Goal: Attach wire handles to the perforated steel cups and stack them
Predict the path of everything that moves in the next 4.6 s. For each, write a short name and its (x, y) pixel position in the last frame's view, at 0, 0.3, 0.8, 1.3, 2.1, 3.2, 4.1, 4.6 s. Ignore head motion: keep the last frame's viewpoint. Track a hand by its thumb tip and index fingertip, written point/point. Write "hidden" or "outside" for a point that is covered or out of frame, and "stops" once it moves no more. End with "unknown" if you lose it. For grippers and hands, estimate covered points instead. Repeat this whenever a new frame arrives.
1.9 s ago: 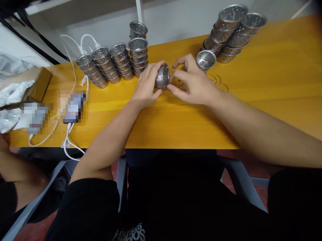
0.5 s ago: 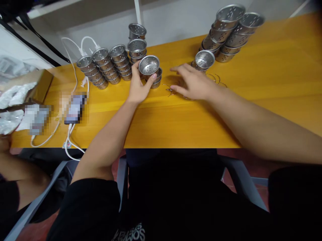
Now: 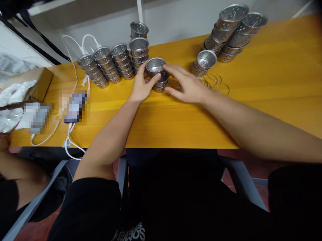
perforated steel cup: (156, 68) (160, 70) (160, 73) (160, 74) (156, 69) (155, 64) stops
perforated steel cup: (206, 60) (206, 60) (206, 60) (206, 60) (205, 58) (189, 58) (168, 72) (163, 77)
perforated steel cup: (198, 70) (198, 70) (198, 70) (198, 70) (198, 70) (179, 82) (193, 66) (193, 66)
right hand: (161, 94)/(156, 62) (162, 94)/(156, 64) (163, 90)/(157, 68) (163, 92)/(156, 67) (199, 73)/(199, 70) (189, 75)/(187, 70) (166, 97)/(166, 84) (164, 93)/(163, 81)

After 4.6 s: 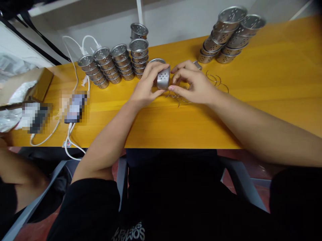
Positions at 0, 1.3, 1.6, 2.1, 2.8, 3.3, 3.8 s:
perforated steel cup: (156, 62) (156, 62) (156, 62) (156, 62) (157, 75) (158, 74) (162, 62)
short stack of perforated steel cups: (157, 81) (157, 81) (157, 81) (157, 81) (158, 85) (159, 83) (162, 71)
perforated steel cup: (163, 78) (153, 68) (148, 64) (148, 62) (156, 66) (156, 65) (161, 53)
perforated steel cup: (197, 66) (197, 66) (197, 66) (197, 66) (197, 66) (197, 66) (192, 74)
left hand: (168, 91)/(168, 67) (157, 82)/(149, 56) (149, 73)/(147, 52) (149, 70)/(143, 49) (154, 76)/(151, 65) (153, 75)/(147, 61) (159, 80)/(155, 78)
right hand: (164, 94)/(163, 81) (171, 102)/(174, 98) (168, 97)/(167, 90) (162, 101)/(157, 70) (161, 97)/(156, 68) (163, 92)/(158, 67) (179, 82)/(186, 76)

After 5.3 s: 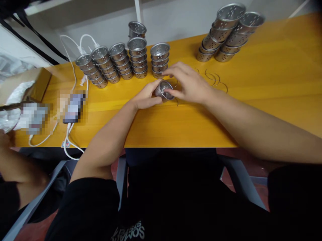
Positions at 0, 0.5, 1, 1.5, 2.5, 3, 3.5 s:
perforated steel cup: (166, 90) (161, 84) (158, 80) (160, 83) (163, 78) (171, 36) (159, 45)
left hand: (164, 101)/(166, 88) (166, 94)/(164, 82) (163, 93)/(161, 72) (163, 97)/(162, 76) (166, 89)/(162, 71) (163, 92)/(163, 80) (164, 94)/(164, 82)
right hand: (160, 95)/(155, 76) (162, 87)/(160, 77) (160, 93)/(164, 86) (163, 95)/(168, 91) (166, 94)/(164, 79) (169, 49)/(172, 50) (154, 53)/(161, 55)

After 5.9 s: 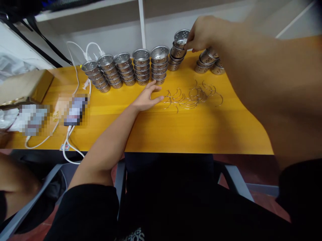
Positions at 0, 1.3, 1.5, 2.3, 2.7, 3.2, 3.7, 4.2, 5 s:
perforated steel cup: (182, 39) (168, 92) (168, 91) (162, 87) (169, 87) (182, 79) (178, 80) (181, 80) (181, 80)
perforated steel cup: (178, 50) (181, 47) (181, 47) (181, 47) (181, 47) (181, 47) (181, 47) (180, 47) (163, 87)
perforated steel cup: (176, 58) (185, 60) stops
left hand: (162, 100)/(161, 90) (172, 103)/(169, 83) (171, 103)/(168, 82) (167, 97)/(160, 77) (166, 96)/(164, 79) (164, 98)/(163, 88) (162, 97)/(163, 89) (162, 98)/(162, 90) (169, 99)/(162, 75)
right hand: (183, 46)/(187, 41) (164, 102)/(172, 102) (164, 100)/(171, 97) (163, 101)/(171, 97) (167, 95)/(167, 91) (177, 82)/(179, 81) (173, 87)/(174, 78) (183, 60)/(183, 43) (161, 100)/(163, 100)

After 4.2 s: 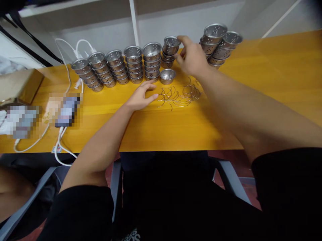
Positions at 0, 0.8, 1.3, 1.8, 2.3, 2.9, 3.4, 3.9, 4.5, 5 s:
perforated steel cup: (172, 45) (155, 85) (157, 89) (154, 88) (156, 91) (151, 87) (157, 86) (174, 66) (171, 72) (171, 72)
left hand: (157, 97)/(156, 88) (163, 97)/(156, 73) (163, 101)/(160, 80) (159, 99)/(157, 81) (156, 102)/(157, 84) (153, 98)/(150, 83) (157, 98)/(155, 81) (155, 96)/(154, 83) stops
right hand: (176, 58)/(175, 41) (155, 99)/(156, 99) (156, 96)/(154, 97) (155, 101)/(158, 94) (156, 103)/(160, 96) (159, 102)/(164, 97) (158, 95)/(157, 92) (166, 75)/(166, 79) (165, 78)/(169, 82) (163, 80)/(163, 71)

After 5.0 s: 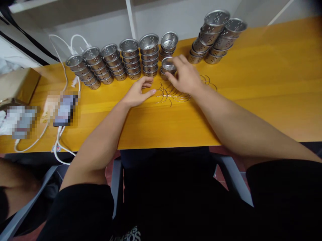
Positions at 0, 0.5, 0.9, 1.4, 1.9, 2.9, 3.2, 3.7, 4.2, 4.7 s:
perforated steel cup: (169, 41) (169, 41) (170, 39) (159, 67) (155, 81) (154, 81) (153, 81) (155, 78) (172, 57) (170, 62)
left hand: (155, 94)/(153, 81) (154, 94)/(153, 83) (154, 94)/(154, 83) (157, 94)/(151, 70) (156, 95)/(154, 70) (159, 93)/(157, 72) (159, 93)/(155, 72) (157, 91)/(156, 72) (156, 91)/(152, 71) (156, 92)/(153, 73)
right hand: (161, 75)/(161, 65) (178, 55)/(173, 49) (175, 49)/(172, 44) (162, 79)/(163, 78) (152, 95)/(152, 87) (151, 87)/(163, 84) (155, 84)/(161, 79) (156, 92)/(157, 86) (167, 68)/(169, 70) (163, 73)/(168, 73)

